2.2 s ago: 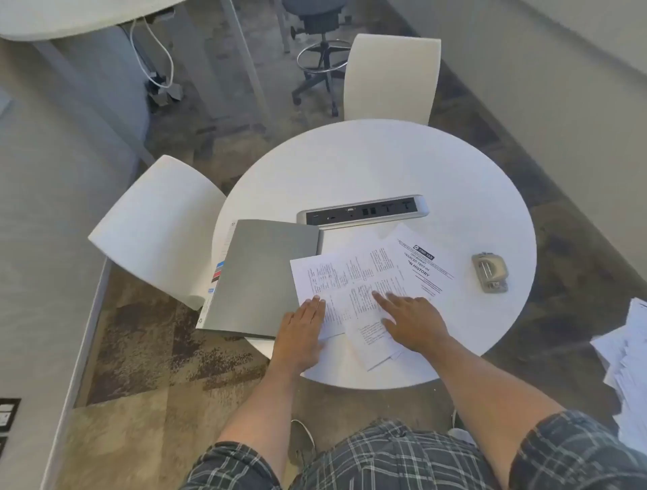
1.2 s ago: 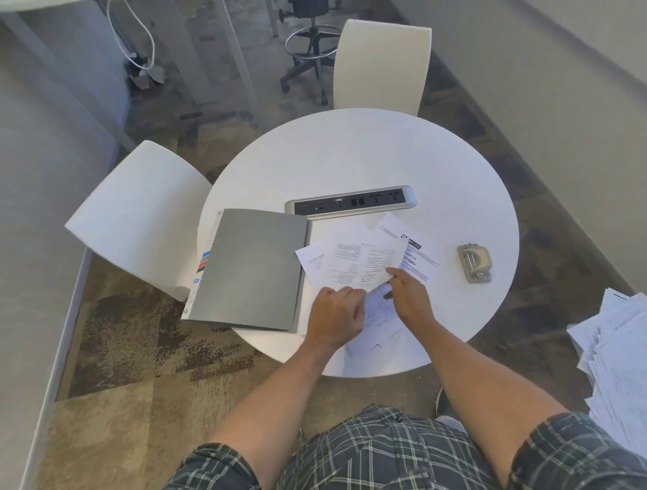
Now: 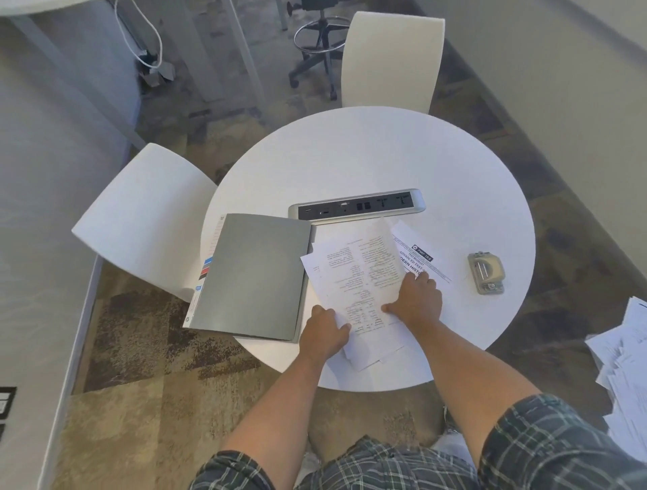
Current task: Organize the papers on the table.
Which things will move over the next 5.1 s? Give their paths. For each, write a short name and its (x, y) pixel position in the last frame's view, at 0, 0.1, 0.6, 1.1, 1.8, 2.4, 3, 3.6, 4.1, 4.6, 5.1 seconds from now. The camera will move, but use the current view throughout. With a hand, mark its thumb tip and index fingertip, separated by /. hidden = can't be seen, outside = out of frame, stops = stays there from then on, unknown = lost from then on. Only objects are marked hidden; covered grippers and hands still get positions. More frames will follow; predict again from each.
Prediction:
stack of printed white papers: (364, 288) (364, 286) (365, 289) (367, 291) (371, 290) (386, 295) (406, 305) (400, 306) (391, 309) (387, 278) (372, 245)
left hand: (349, 322)/(334, 321) (348, 322)/(334, 320) (346, 324)/(333, 314) (337, 302)/(332, 306) (340, 286)/(313, 266) (351, 268)/(341, 238) (354, 300)/(340, 284) (363, 288)/(344, 302) (366, 296)/(355, 306) (353, 295)/(352, 281) (345, 269)/(336, 249)
right hand: (383, 308)/(411, 286) (383, 309)/(412, 284) (383, 308)/(416, 287) (385, 313)/(417, 292) (385, 312)/(422, 288) (417, 283)/(420, 278) (442, 303)/(448, 303) (434, 299)/(445, 303) (421, 295)/(433, 299) (408, 272)/(430, 269) (396, 257)/(403, 240)

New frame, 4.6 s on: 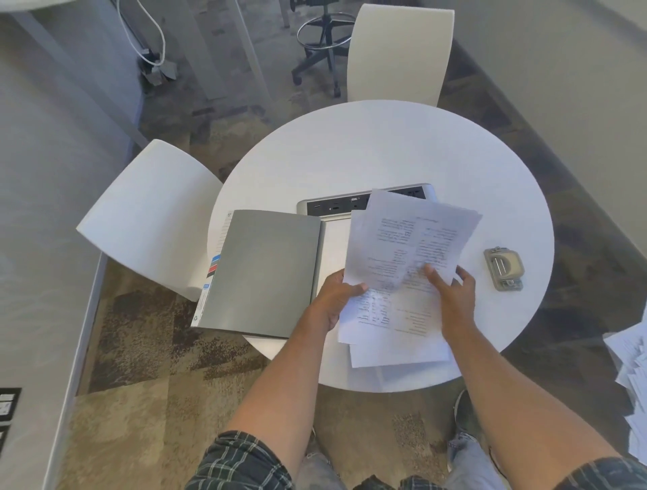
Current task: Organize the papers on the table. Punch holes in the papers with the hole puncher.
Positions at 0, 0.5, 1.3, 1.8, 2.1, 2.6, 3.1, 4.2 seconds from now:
stack of printed white papers: (402, 275) (389, 240) (390, 270) (389, 272) (386, 278) (389, 303) stops
metal hole puncher: (504, 269) (504, 269) (504, 269) (504, 269) (504, 269) (504, 269) (504, 269) (482, 271)
left hand: (367, 293)/(365, 278) (360, 265)/(351, 245) (359, 295)/(356, 288) (346, 293)/(343, 297) (340, 297)/(339, 302) (342, 310)/(345, 311) (345, 314)/(351, 309) (345, 311)/(344, 311)
right hand: (425, 268)/(446, 266) (415, 252)/(422, 234) (422, 294)/(425, 287) (423, 283)/(423, 278) (421, 279)/(418, 275) (416, 294)/(421, 293) (431, 313)/(429, 299) (494, 269)/(491, 267)

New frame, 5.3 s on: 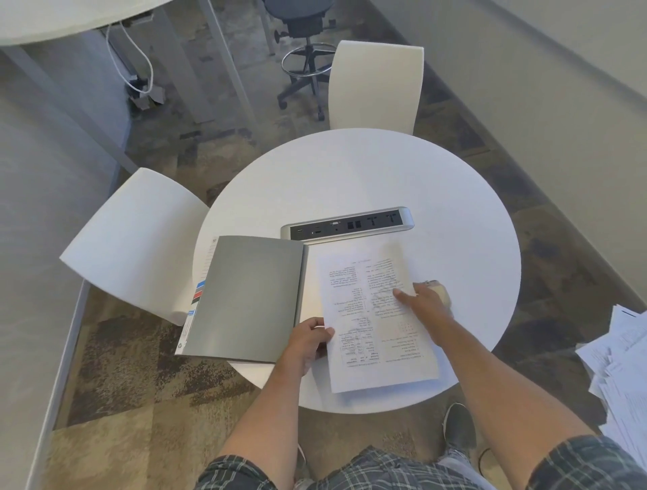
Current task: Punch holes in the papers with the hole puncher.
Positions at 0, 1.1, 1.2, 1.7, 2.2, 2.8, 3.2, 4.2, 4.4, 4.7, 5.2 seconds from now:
stack of printed white papers: (373, 315) (360, 328) (357, 328) (365, 320) stops
metal hole puncher: (438, 294) (438, 294) (438, 294) (438, 294) (438, 294) (422, 304) (417, 305) (412, 307) stops
left hand: (335, 332)/(333, 328) (344, 335)/(340, 326) (342, 334)/(338, 324) (328, 342)/(328, 337) (323, 344)/(326, 339) (323, 347)/(324, 344) (319, 348)/(322, 346) (320, 346)/(325, 342) stops
right hand: (395, 289)/(394, 295) (390, 328)/(386, 323) (391, 335)/(388, 331) (404, 330)/(404, 327) (459, 292)/(462, 279) (444, 310)/(443, 320) (437, 313)/(439, 323) (426, 312)/(413, 298) stops

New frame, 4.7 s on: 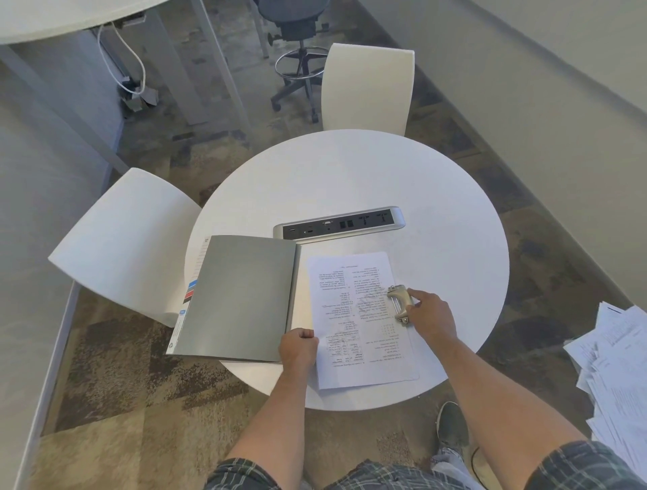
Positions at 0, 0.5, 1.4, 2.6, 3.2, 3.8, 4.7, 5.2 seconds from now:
stack of printed white papers: (359, 318) (358, 316) (358, 314) (359, 310) (359, 312) (365, 311) (410, 307) (411, 305)
metal hole puncher: (402, 304) (401, 305) (402, 306) (402, 307) (402, 306) (468, 285) stops
left hand: (314, 346)/(319, 341) (314, 343)/(321, 338) (313, 338)/(316, 333) (314, 337)/(313, 333) (313, 337)/(314, 333) (317, 337)/(320, 332) (337, 319)/(340, 322) (261, 338)/(257, 357)
right hand: (414, 307)/(407, 291) (413, 310)/(407, 291) (407, 306)/(409, 300) (407, 309)/(432, 308) (404, 306)/(417, 310) (488, 285)/(489, 289) (405, 323)/(405, 303) (299, 343)/(305, 321)

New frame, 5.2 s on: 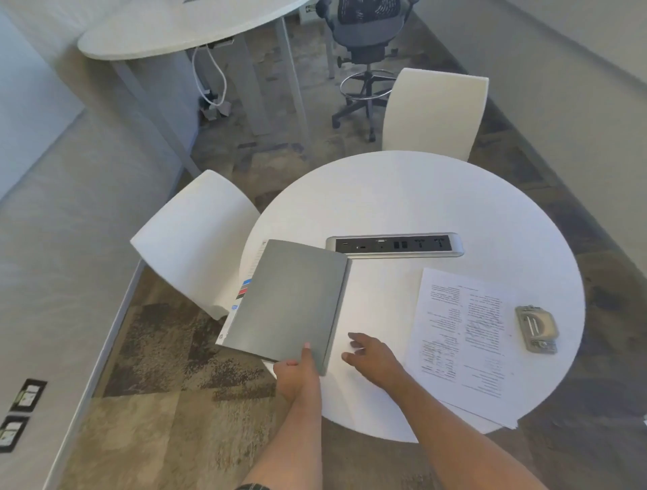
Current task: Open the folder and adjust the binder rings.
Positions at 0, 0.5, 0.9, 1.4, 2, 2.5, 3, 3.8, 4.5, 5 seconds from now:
gray ring binder: (288, 304) (287, 305) (291, 304) (340, 312) (358, 316) (324, 318) stops
left hand: (306, 345)/(299, 364) (283, 341)/(287, 363) (305, 357)/(305, 359) (322, 372)/(303, 396) (310, 365)/(307, 347) (266, 364)/(272, 381) (264, 373)/(207, 349) (317, 363)/(326, 326) (329, 367)/(330, 328) (328, 366)/(329, 326)
right hand: (343, 358)/(350, 336) (318, 351)/(325, 349) (322, 319)/(333, 334) (364, 324)/(376, 323) (388, 294)/(358, 318) (378, 379)/(367, 343) (383, 377)/(367, 343) (355, 371)/(345, 332) (349, 334)/(346, 336) (333, 325)/(344, 325)

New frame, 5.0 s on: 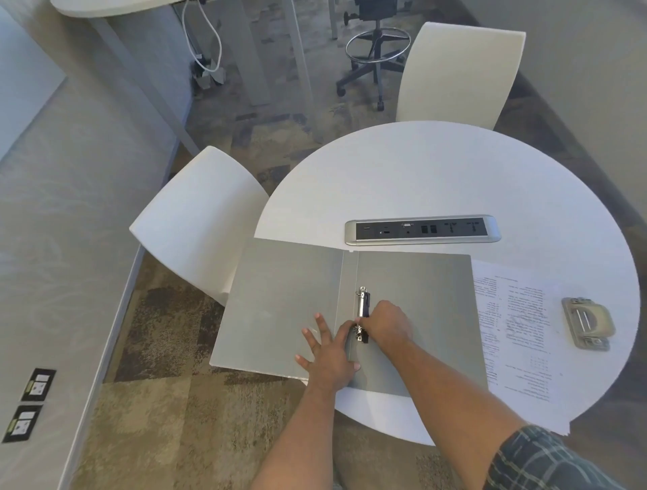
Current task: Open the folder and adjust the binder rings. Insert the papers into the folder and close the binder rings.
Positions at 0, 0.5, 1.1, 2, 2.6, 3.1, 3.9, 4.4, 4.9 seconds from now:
stack of printed white papers: (518, 336) (518, 336) (518, 336) (518, 336) (518, 336) (518, 336) (518, 336) (529, 339) (552, 319)
left hand: (356, 365)/(355, 322) (355, 364)/(355, 323) (354, 365)/(349, 320) (352, 366)/(359, 327) (355, 366)/(356, 325) (414, 387)/(422, 353) (453, 408)/(473, 366) (455, 406)/(472, 367) (462, 402)/(459, 367)
right hand: (360, 320)/(372, 321) (362, 317)/(370, 321) (355, 334)/(350, 326) (373, 353)/(364, 338) (383, 357)/(368, 333) (471, 351)/(484, 331) (515, 372)/(585, 394) (549, 367)/(552, 371) (613, 354)/(603, 354)

